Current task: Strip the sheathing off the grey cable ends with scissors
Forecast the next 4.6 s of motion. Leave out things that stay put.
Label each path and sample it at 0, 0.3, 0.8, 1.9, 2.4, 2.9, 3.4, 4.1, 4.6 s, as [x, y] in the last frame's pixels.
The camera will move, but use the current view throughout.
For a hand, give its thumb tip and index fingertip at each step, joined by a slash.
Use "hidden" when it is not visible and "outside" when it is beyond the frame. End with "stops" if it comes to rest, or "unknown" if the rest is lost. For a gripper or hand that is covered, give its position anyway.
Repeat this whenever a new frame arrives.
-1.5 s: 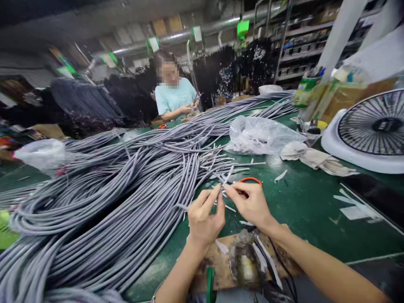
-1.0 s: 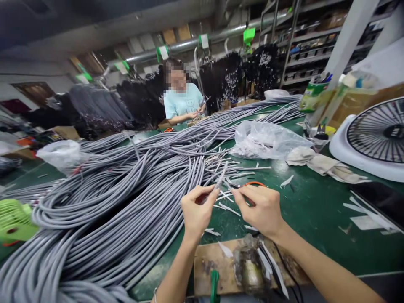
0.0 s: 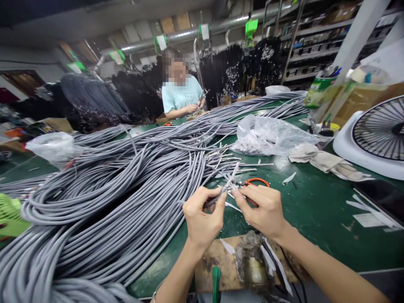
grey cable with frayed end: [223, 190] [228, 192] [221, 184] [222, 184] [223, 187] [232, 186] [231, 191] [226, 186] [231, 188]
left hand: [224, 195]/[223, 193] [229, 198]/[231, 196] [221, 188]/[222, 186] [222, 185]/[225, 183] [221, 190]/[226, 186] [230, 194]/[233, 184] [229, 198]/[232, 191] [226, 188]/[230, 187] [227, 194]/[231, 186]
right hand: [236, 191]/[236, 200] [236, 189]/[237, 200] [237, 191]/[236, 199] [237, 193]/[239, 207] [235, 190]/[240, 206] [236, 188]/[239, 204] [239, 192]/[238, 201] [235, 220]/[228, 224] [237, 193]/[238, 193]

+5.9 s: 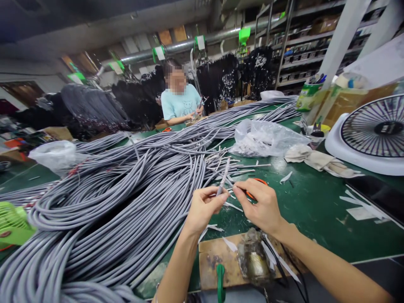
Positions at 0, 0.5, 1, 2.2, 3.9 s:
grey cable with frayed end: [221, 189] [225, 188] [230, 192] [225, 191] [218, 189]
thin dark metal pick: [231, 186] [235, 185] hidden [245, 200] hidden
left hand: [229, 194]/[228, 197] [225, 190]/[233, 194] [230, 191]/[231, 203] [225, 195]/[225, 196] [218, 194]/[222, 186]
right hand: [236, 190]/[232, 190] [238, 188]/[235, 189] [239, 193]/[236, 197] [238, 199]/[235, 199] [263, 173]/[260, 175]

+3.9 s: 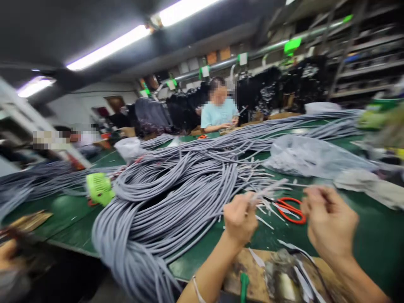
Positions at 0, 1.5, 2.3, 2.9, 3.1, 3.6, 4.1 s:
grey cable with frayed end: [254, 198] [265, 197] [263, 199] [264, 199] [267, 200] stops
thin dark metal pick: hidden hidden [281, 197] [281, 204] [283, 202] [286, 199] [289, 208]
left hand: [254, 203]/[258, 196] [264, 200]/[268, 210] [264, 199]/[260, 213] [267, 201]/[264, 215] [268, 205]/[270, 216] [269, 204]/[270, 217] [274, 202]/[267, 216]

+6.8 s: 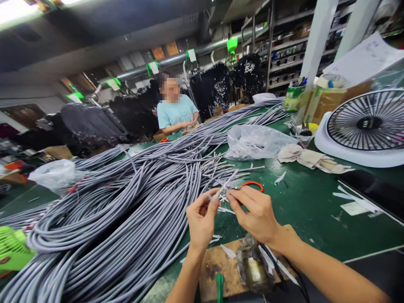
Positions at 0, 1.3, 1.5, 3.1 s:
thin dark metal pick: hidden [257, 172] [250, 185] [255, 178]
left hand: [218, 198]/[219, 190] [220, 202]/[222, 211] [222, 203]/[222, 211] [222, 196]/[215, 188]
right hand: [230, 198]/[226, 196] [248, 176]/[250, 183] [234, 186]/[241, 189] [238, 175]/[238, 171]

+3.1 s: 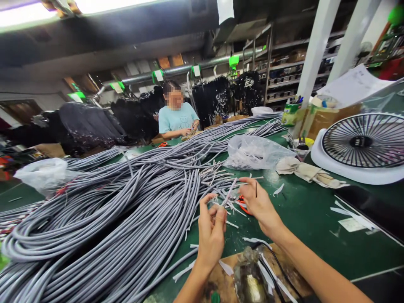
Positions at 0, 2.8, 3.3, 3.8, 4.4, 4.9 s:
grey cable with frayed end: [223, 205] [216, 214] [210, 211] [214, 206] [221, 208] [222, 206]
thin dark metal pick: [256, 189] hidden [246, 191] [257, 197] hidden hidden
left hand: [223, 206]/[215, 197] [230, 220]/[224, 210] [219, 212]/[215, 207] [216, 209]/[217, 202] [216, 213]/[222, 205] [216, 213]/[223, 205]

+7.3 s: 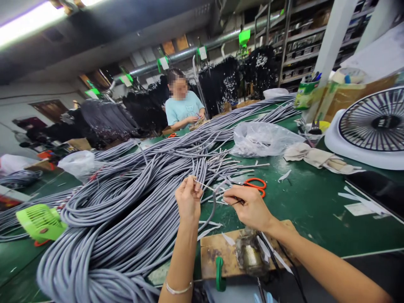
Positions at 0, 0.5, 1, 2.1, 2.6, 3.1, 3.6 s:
grey cable with frayed end: [215, 195] [224, 182] [219, 180] [232, 188] [230, 185] [226, 180] [232, 184]
thin dark metal pick: [237, 202] [236, 193] [251, 173] [245, 178] [244, 178] hidden hidden
left hand: [187, 175]/[188, 180] [226, 186]/[228, 182] [218, 182]/[222, 186] [229, 190]/[235, 187] [226, 190]/[232, 185] [222, 185]/[225, 179] [227, 187]/[229, 181]
right hand: [229, 197]/[224, 202] [224, 194]/[220, 195] [248, 170]/[244, 172] [233, 177]/[242, 193] [233, 178]/[241, 192] [237, 183]/[233, 185] [234, 184]/[234, 192]

